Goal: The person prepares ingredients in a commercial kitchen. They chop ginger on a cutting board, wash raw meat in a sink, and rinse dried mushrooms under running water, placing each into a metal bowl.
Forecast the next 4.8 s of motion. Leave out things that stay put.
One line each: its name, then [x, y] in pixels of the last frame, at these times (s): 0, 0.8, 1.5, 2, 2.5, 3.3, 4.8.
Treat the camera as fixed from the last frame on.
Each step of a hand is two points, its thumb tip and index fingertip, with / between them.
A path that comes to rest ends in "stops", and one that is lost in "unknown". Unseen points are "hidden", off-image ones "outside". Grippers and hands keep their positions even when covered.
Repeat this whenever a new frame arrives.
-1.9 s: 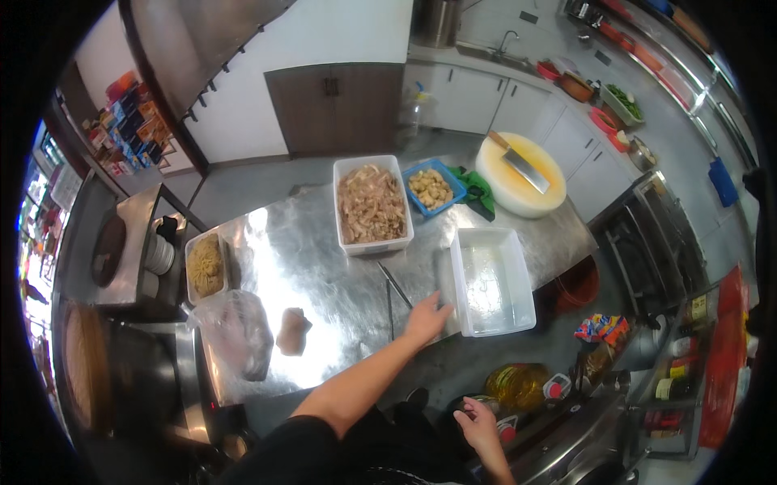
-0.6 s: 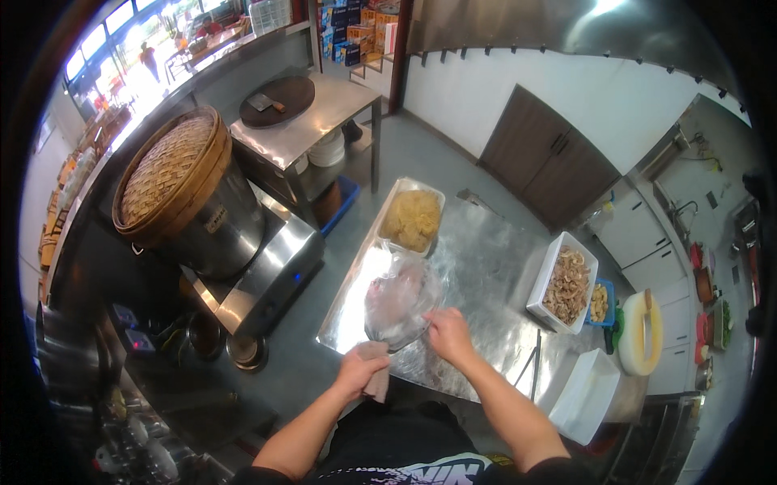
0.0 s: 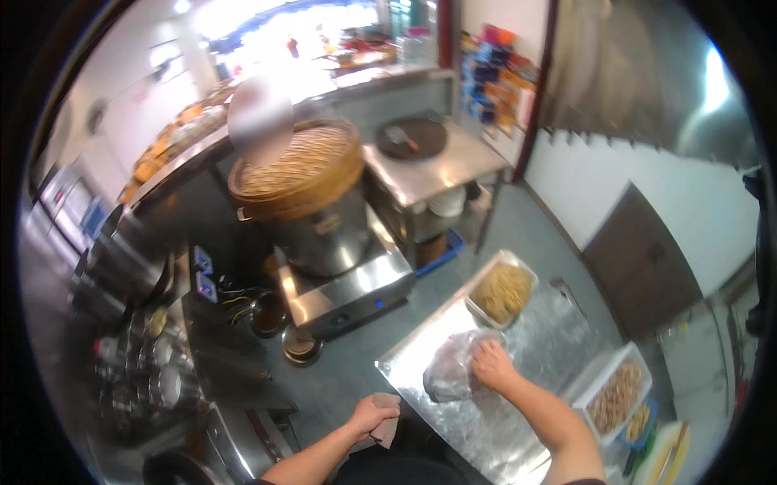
brown rag: [384, 421] [406, 409] [427, 383] [425, 369] [427, 358] outside outside
plastic bag of raw meat: [456, 367] [458, 367] [470, 372] [470, 395] [464, 391] [464, 391] hidden
left hand: [398, 411]/[393, 400] [419, 409]/[416, 379] [440, 384]/[445, 363] [435, 366]/[443, 353] [429, 367]/[421, 370] outside outside
right hand: [476, 368]/[480, 366] [484, 365]/[481, 358] [509, 345]/[503, 350] [522, 385]/[516, 387] [502, 462]/[504, 459] outside outside

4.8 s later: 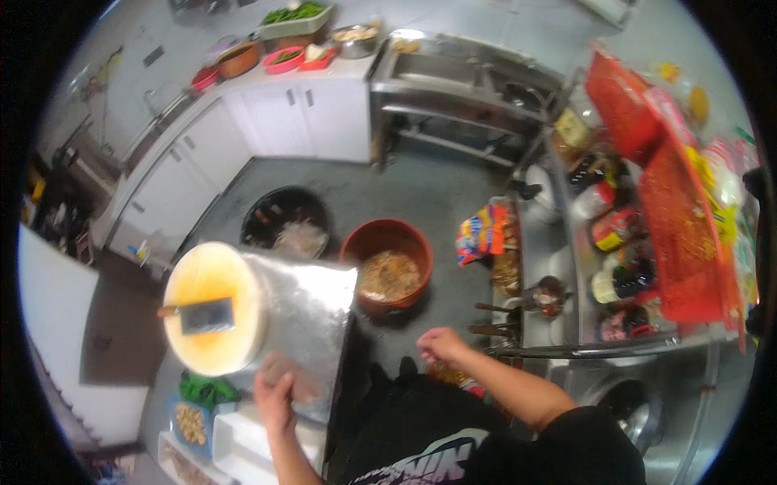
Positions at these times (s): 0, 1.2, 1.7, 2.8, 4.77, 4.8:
large empty steel bowl: hidden hidden hidden [543, 193] [510, 88] [512, 90]
left hand: [291, 378]/[275, 356] [326, 223]/[309, 195] [439, 148]/[436, 138] [406, 166]/[406, 166] [402, 127]/[404, 130] [401, 126]/[403, 129]
right hand: [419, 342]/[419, 344] [517, 243]/[512, 246] [545, 211]/[542, 210] [560, 208]/[558, 206] [500, 91]/[503, 88] [499, 90]/[501, 88]

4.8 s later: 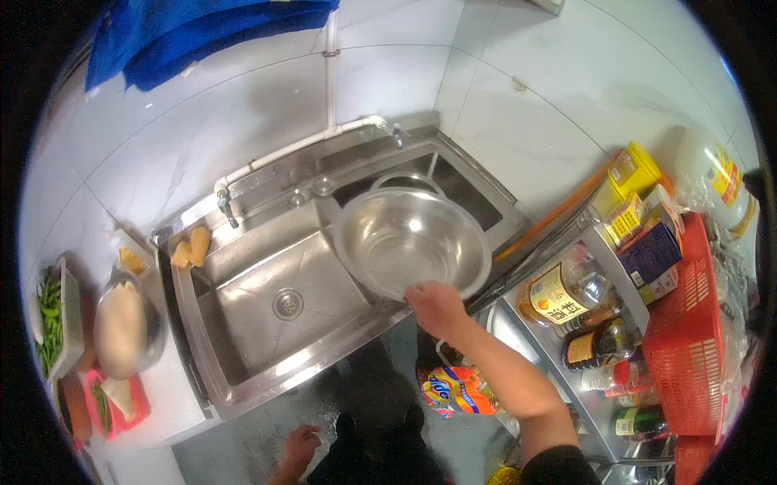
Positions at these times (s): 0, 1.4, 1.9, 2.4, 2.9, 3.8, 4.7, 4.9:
large empty steel bowl: [412, 245] [411, 220] stops
pressure cooker lid: [510, 335] [505, 342] [510, 344] [515, 383] [513, 432] [498, 462] [455, 447] [453, 442]
pressure cooker pot: hidden hidden [469, 330] [478, 344] [479, 380] [300, 344] [281, 281] [278, 284]
left hand: [317, 441]/[317, 432] [446, 371]/[445, 370] [467, 357]/[471, 348] [452, 384]/[456, 367] [424, 419]/[436, 405] [209, 398]/[221, 362] [258, 335]/[267, 325] [260, 342]/[262, 331]
right hand: [413, 304]/[415, 299] [493, 371]/[497, 370] [501, 381]/[506, 376] [488, 447]/[492, 439] outside outside outside outside

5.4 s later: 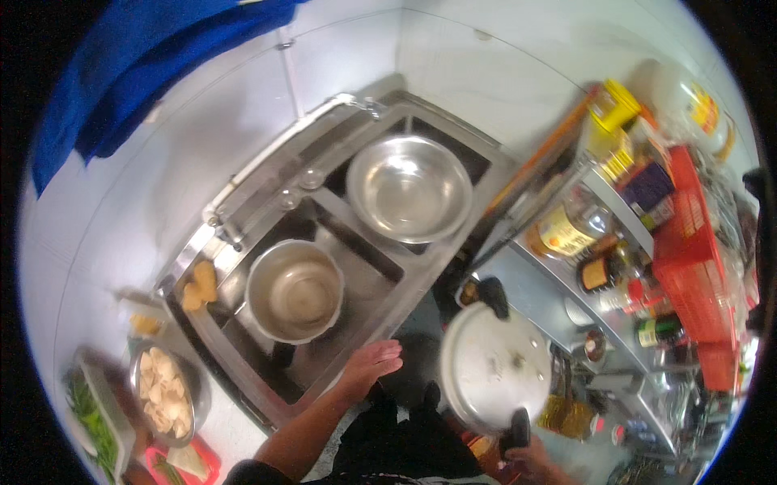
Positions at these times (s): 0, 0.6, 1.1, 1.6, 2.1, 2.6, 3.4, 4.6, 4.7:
pressure cooker lid: [495, 367] [447, 341] [532, 393] outside outside outside outside outside outside
left hand: [391, 364]/[390, 349] [373, 344]/[384, 334] [483, 385]/[493, 359] [525, 481]/[539, 474] outside outside outside outside outside
right hand: [505, 452]/[506, 441] [453, 440]/[455, 410] [474, 477]/[492, 449] outside outside outside outside outside outside

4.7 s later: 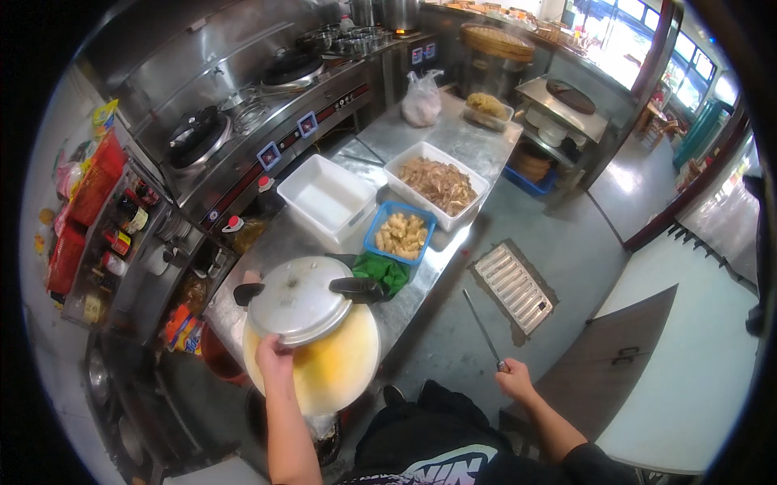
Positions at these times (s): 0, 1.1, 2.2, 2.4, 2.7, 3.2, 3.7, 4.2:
cleaver with wooden handle: [483, 330] [512, 308] [510, 304] [511, 306] [508, 303] [499, 307] [399, 318] [332, 372]
handful of ginger pieces: hidden hidden hidden hidden [415, 234] [391, 243] [314, 360] [311, 384]
left hand: [274, 337]/[263, 329] [395, 222]/[386, 217] [411, 229]/[411, 226] [406, 230]/[405, 227] [417, 238]/[415, 231] [385, 229]/[392, 226] [310, 356]/[306, 341] [310, 390]/[304, 385]
right hand: [497, 375]/[503, 375] [529, 350]/[534, 349] [527, 346]/[533, 345] [527, 348]/[533, 347] [525, 346]/[531, 346] [530, 343]/[536, 341] [463, 338]/[453, 333] [398, 381]/[380, 368]

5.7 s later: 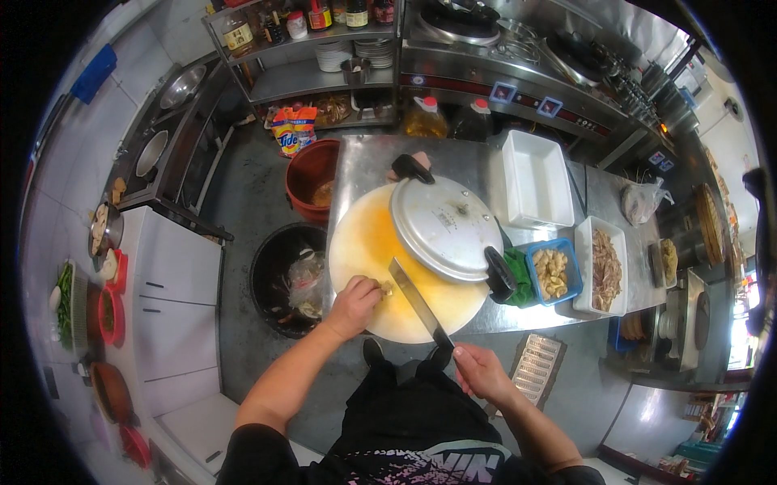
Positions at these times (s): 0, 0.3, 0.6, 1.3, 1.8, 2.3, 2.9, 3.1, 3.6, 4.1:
cleaver with wooden handle: [420, 304] [417, 305] [412, 307] [396, 294] [415, 303] [410, 308] [409, 306] [408, 303] stops
right hand: [457, 349]/[447, 358] [455, 347]/[449, 367] [451, 346]/[449, 367] [426, 333]/[423, 350] [446, 349]/[441, 344] [450, 354]/[447, 348] [447, 344]/[444, 340] stops

